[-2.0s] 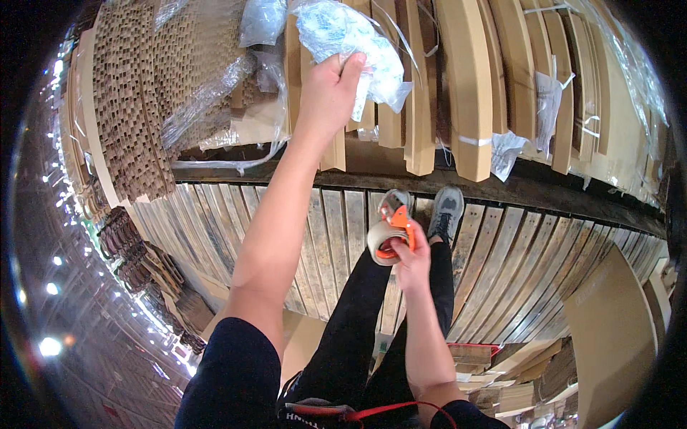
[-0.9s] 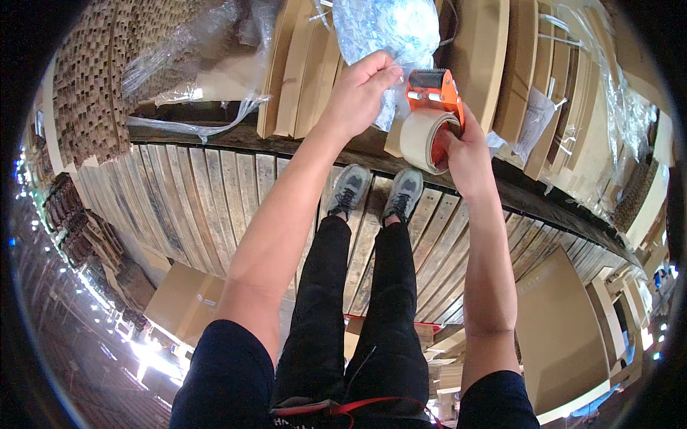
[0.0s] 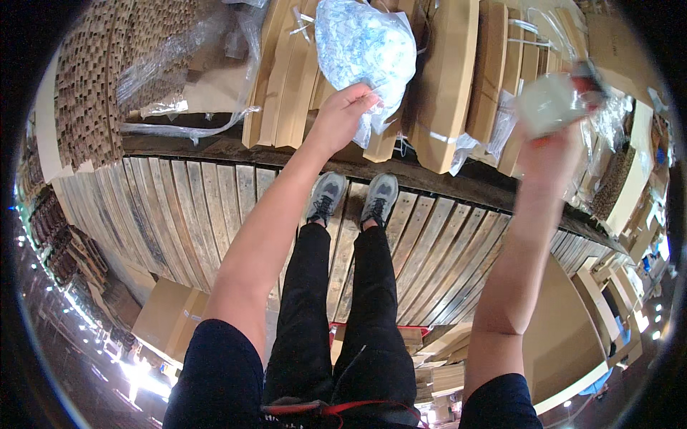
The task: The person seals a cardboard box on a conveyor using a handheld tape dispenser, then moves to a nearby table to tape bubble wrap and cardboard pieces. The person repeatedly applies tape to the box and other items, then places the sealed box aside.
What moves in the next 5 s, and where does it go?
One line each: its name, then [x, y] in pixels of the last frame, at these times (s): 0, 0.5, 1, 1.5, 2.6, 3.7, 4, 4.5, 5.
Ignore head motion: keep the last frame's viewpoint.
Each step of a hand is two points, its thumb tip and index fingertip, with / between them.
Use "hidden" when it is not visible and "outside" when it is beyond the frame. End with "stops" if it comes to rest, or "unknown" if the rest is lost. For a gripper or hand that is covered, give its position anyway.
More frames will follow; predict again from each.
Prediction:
orange tape dispenser: [560, 99] [380, 145] [349, 142] [388, 155] [606, 72] [432, 137] [418, 117] [444, 167] [405, 141]
clear bag of blue-white packets: [365, 56] [378, 47] [373, 47] [372, 50] [378, 65] [390, 76] [379, 84] [405, 63] [395, 70]
left hand: [378, 96]/[381, 102] [399, 75]/[391, 76] [398, 69]/[375, 69] [386, 58]/[368, 60] [382, 102]/[384, 108] [391, 79]/[391, 84] [383, 69]/[388, 76] [412, 88]/[399, 86] [435, 66]/[419, 65]
right hand: [541, 100]/[540, 78] [394, 148]/[384, 118] [376, 147]/[361, 117] [398, 164]/[406, 138] [528, 96]/[527, 77] [428, 139]/[423, 138] [428, 97]/[418, 92] [454, 176]/[450, 145] [431, 138]/[419, 120]

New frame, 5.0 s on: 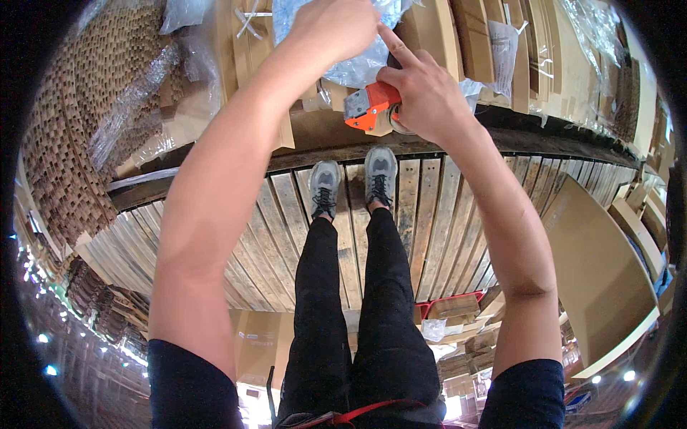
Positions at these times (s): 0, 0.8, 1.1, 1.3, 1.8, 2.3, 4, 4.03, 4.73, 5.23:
orange tape dispenser: [376, 107] [397, 76] [362, 162] [326, 219] [321, 189] [318, 183] [311, 180] [308, 180] [311, 171] [309, 177]
clear bag of blue-white packets: [343, 38] [248, 20] [266, 14] [241, 27] outside stops
loose clear bag of blue packets: [186, 13] hidden hidden hidden hidden outside [183, 52] [178, 51] [195, 42] [190, 40]
left hand: [372, 15]/[358, 21] outside/[177, 7] [226, 9]/[194, 8] [187, 34]/[162, 54] [194, 23]/[202, 34] outside [185, 69]/[163, 48] [178, 73]/[158, 52] [185, 67]/[180, 60] [219, 31]/outside
right hand: [403, 95]/[384, 79] [414, 76]/[393, 52] [362, 167]/[358, 139] [326, 228]/[324, 196] [324, 203]/[317, 175] [318, 190]/[308, 168] [314, 188]/[308, 168] [310, 188]/[304, 168] [314, 178]/[311, 158] [308, 184]/[306, 164]

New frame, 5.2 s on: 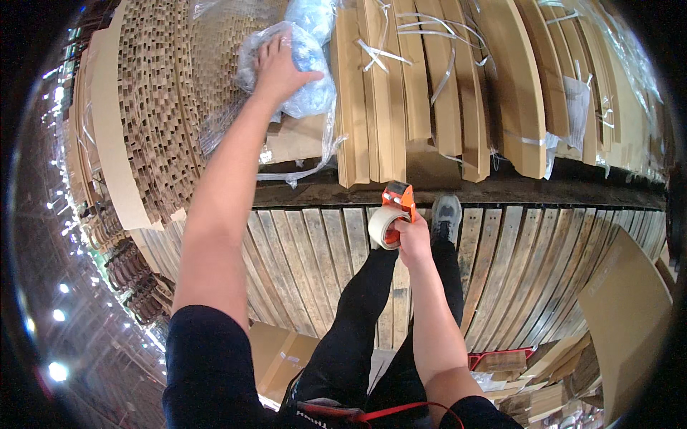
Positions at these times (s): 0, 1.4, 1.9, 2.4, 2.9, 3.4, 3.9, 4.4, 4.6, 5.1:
orange tape dispenser: [392, 217] [430, 200] [414, 193] [394, 188] [380, 197] [385, 204] [379, 205] [387, 195] [394, 196] [420, 206]
loose clear bag of blue packets: [290, 70] [313, 74] stops
small white packet: hidden [390, 248] [423, 246] [408, 237] [403, 231] [404, 244] [402, 242] [407, 235] [408, 241] [413, 256]
long white plastic strap: [445, 38] [445, 38] [445, 38] [412, 57] [514, 299] [533, 208] hidden hidden hidden hidden
thin white plastic strap: hidden hidden hidden [433, 157] [433, 157] [433, 157] [432, 159] [474, 218] [526, 235] hidden
left hand: [316, 66]/[287, 29] [420, 234]/[412, 183] [420, 218]/[415, 210] [402, 211]/[398, 200] [390, 213]/[384, 209] [403, 221]/[395, 217] [394, 221]/[385, 217] [404, 213]/[395, 208] [401, 218]/[394, 213] [420, 232]/[422, 222]
right hand: [390, 223]/[390, 204] [427, 206]/[429, 193] [443, 141]/[469, 118] [423, 94]/[428, 91] [521, 360]/[522, 355] [527, 208]/[528, 202] [438, 166]/[455, 160] [506, 254]/[510, 252] [543, 249]/[546, 248] [477, 212]/[491, 200]

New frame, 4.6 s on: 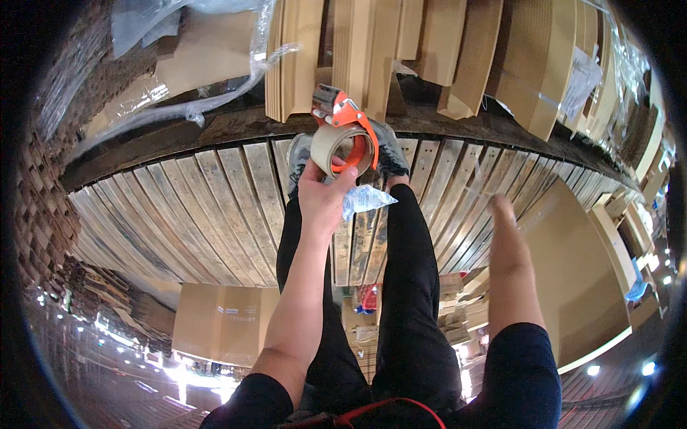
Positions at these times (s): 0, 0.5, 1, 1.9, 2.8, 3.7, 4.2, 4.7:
orange tape dispenser: [343, 134] [388, 154] [326, 187] [458, 237] [282, 294] [431, 156] [589, 195] [595, 207]
small white packet: [366, 199] [379, 225] [343, 261] [429, 304] [278, 339] [416, 275] [583, 250] [579, 258]
flat cardboard sheet: hidden [436, 110] [371, 97] [530, 209] hidden hidden hidden hidden
left hand: [356, 168]/[342, 159] [389, 192]/[386, 174] [331, 213]/[325, 183] [450, 281]/[445, 243] [288, 332]/[292, 285] [433, 221]/[419, 179] [579, 229]/[575, 206] [588, 239]/[584, 217]
right hand: [493, 197]/[495, 195] [431, 151]/[446, 140] [397, 106]/[407, 107] [493, 244]/[489, 243] unknown

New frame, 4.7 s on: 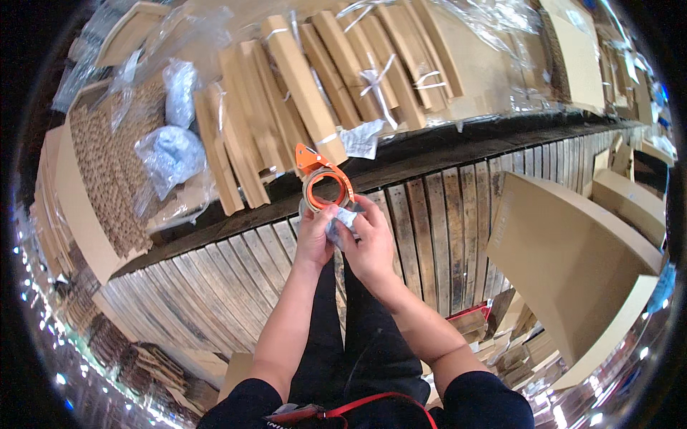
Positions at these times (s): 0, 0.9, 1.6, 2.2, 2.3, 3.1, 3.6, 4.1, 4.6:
orange tape dispenser: [324, 182] [318, 192] [304, 253] [320, 242] [328, 245] [332, 237] [328, 236] [349, 223] [306, 187]
small white packet: [342, 223] [189, 172] [259, 197] [310, 160] [310, 158] [315, 144] [284, 148] [278, 191] [274, 230]
bundle of cardboard edge protectors: [302, 88] [302, 88] [302, 88] [305, 111] [328, 114] [332, 96] [307, 99] [311, 108] [304, 113]
white plastic binding strap: [326, 138] [326, 138] [326, 138] [331, 132] [346, 132] [348, 126] [318, 134] [339, 147] [328, 143]
left hand: [334, 206]/[331, 194] [181, 162]/[177, 161] [273, 182]/[265, 178] [333, 134]/[316, 138] [354, 134]/[333, 139] [335, 124]/[324, 132] [300, 129]/[286, 139] [321, 149]/[321, 147] [277, 212]/[278, 206]
right hand: [342, 228]/[352, 222] [318, 194]/[318, 181] [309, 254]/[306, 243] [324, 244]/[325, 232] [326, 245]/[327, 234] [335, 240]/[336, 229] [331, 239]/[333, 227] [350, 227]/[349, 217] [312, 188]/[323, 179]

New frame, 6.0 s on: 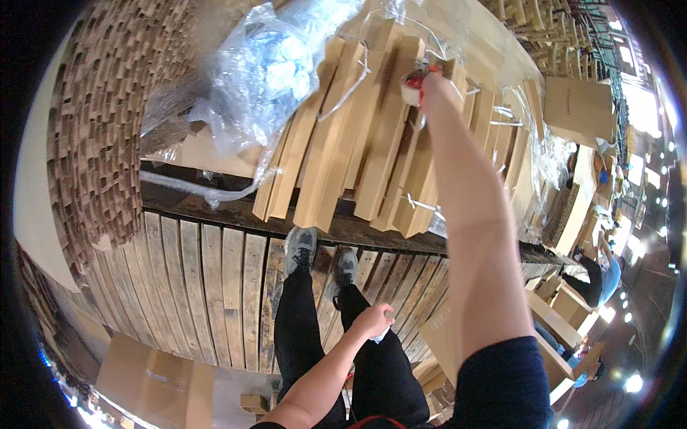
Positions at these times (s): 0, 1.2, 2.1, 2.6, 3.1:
orange tape dispenser: [421, 84] [397, 54] [391, 221] [431, 316] [374, 283]
small white packet: [380, 331] [370, 333] [348, 330] [342, 238] [378, 131]
white plastic binding strap: [422, 204] [422, 204] [422, 204] [422, 204] [389, 130]
left hand: [394, 322]/[389, 313] [385, 327]/[381, 314] [372, 321]/[371, 313] [355, 223]/[344, 203] [399, 115]/[381, 121]
right hand: [429, 67]/[430, 74] [398, 53]/[408, 61] [400, 224]/[408, 201] [430, 319]/[431, 305] [374, 283]/[375, 269]

